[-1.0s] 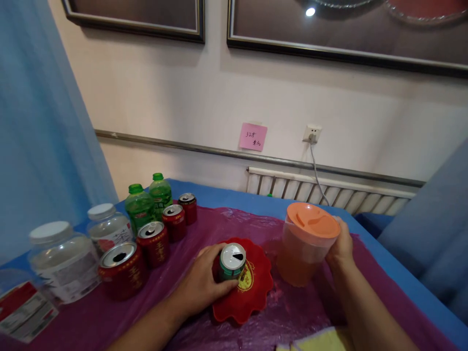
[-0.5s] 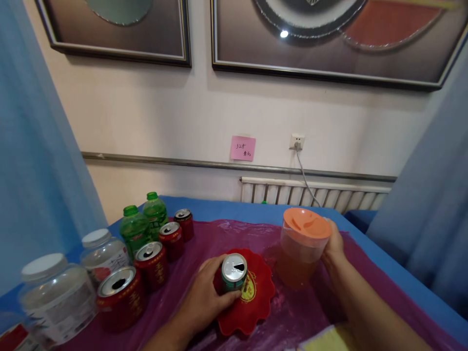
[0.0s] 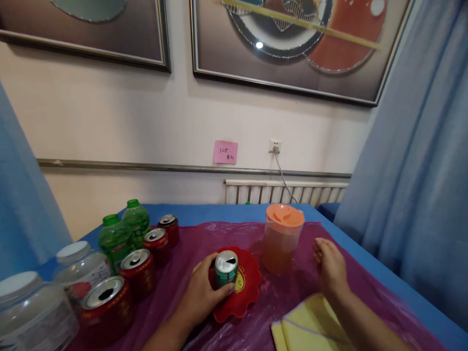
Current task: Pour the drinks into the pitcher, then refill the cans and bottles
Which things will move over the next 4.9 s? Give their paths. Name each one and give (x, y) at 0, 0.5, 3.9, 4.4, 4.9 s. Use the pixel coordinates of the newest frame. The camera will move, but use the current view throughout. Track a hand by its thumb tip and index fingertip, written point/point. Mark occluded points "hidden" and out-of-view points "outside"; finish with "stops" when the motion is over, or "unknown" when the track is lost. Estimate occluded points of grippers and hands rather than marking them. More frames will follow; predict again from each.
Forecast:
green soda can: (226, 270) (226, 268) (312, 222) (315, 226) (315, 226)
left hand: (229, 284)/(222, 257) (229, 278)/(221, 253) (222, 276)/(218, 255) unknown
right hand: (316, 240)/(317, 244) (278, 271)/(280, 280) (309, 219)/(318, 216) (302, 256)/(296, 256) outside

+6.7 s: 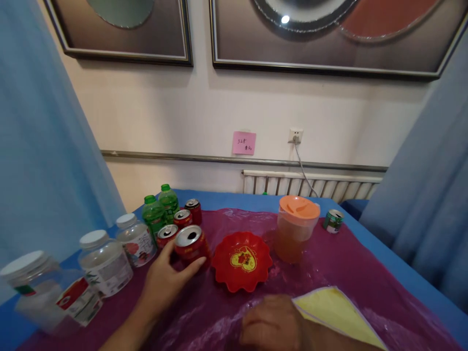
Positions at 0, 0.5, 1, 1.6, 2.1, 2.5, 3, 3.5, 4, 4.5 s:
clear pitcher with orange lid: (295, 229) (295, 229) (291, 226) (285, 221) (278, 225) (280, 231) (282, 236) (283, 239) (282, 242) (282, 243)
red drink can: (192, 248) (237, 234) (237, 237) (236, 240) (235, 240) (235, 243) (236, 246) (238, 247) stops
left hand: (202, 254)/(189, 238) (242, 244)/(232, 226) (242, 249)/(232, 229) (242, 251)/(233, 230) (242, 254)/(233, 233) (243, 259)/(236, 235) (245, 262)/(240, 241) (246, 265)/(241, 242) stops
right hand: (249, 346)/(241, 342) (327, 203)/(334, 202) unknown

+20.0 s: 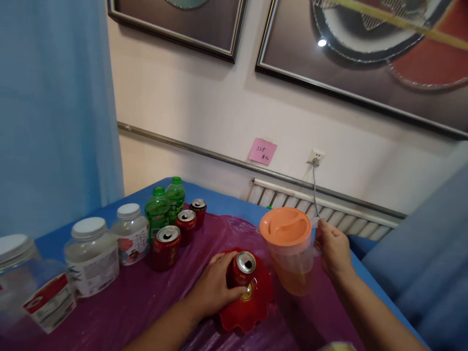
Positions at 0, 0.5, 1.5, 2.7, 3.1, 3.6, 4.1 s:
clear pitcher with orange lid: (290, 250) (302, 272) (295, 278) stops
left hand: (243, 292)/(243, 255) (242, 288)/(244, 255) (244, 298)/(248, 262) stops
right hand: (320, 219)/(323, 239) (321, 233)/(337, 254) (311, 239)/(325, 261) stops

